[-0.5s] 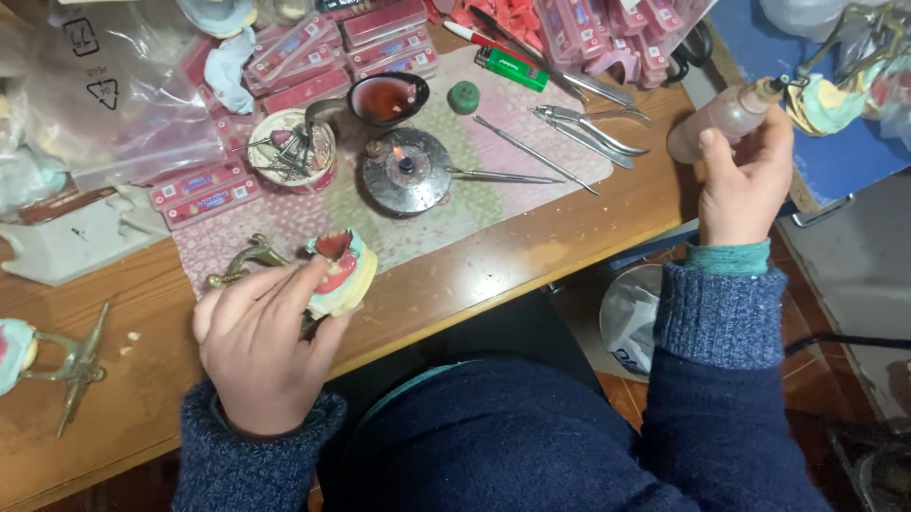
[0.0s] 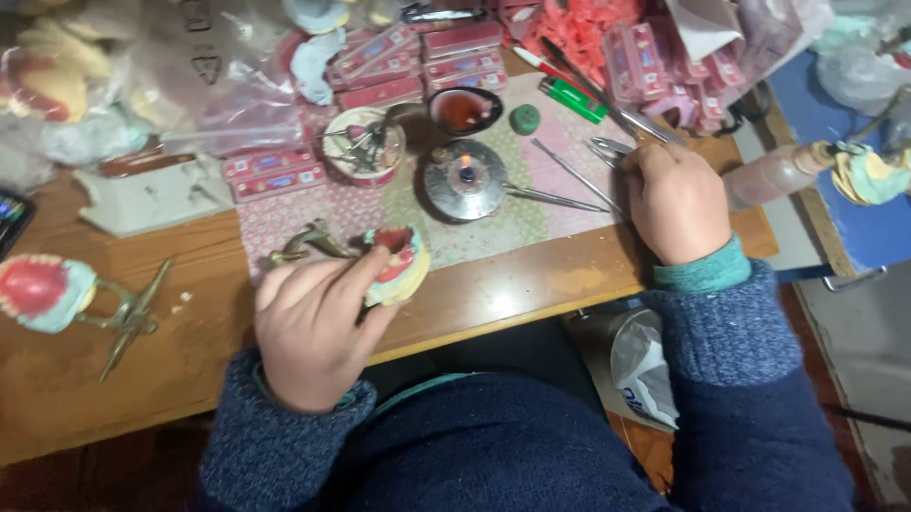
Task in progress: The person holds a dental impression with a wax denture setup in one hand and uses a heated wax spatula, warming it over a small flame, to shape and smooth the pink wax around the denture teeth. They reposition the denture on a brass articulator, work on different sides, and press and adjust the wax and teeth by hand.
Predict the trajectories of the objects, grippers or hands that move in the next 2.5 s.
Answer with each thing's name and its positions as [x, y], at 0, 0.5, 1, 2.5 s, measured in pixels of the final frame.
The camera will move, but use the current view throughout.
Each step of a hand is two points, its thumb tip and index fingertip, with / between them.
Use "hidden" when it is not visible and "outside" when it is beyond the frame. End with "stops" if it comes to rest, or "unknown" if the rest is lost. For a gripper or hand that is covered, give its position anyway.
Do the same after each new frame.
metal wax knife: [648, 128] [634, 121] [447, 266] [446, 268]
right hand: [635, 175]/[632, 168] [623, 186]/[618, 163] [439, 286]/[447, 277] [417, 288]/[465, 281]

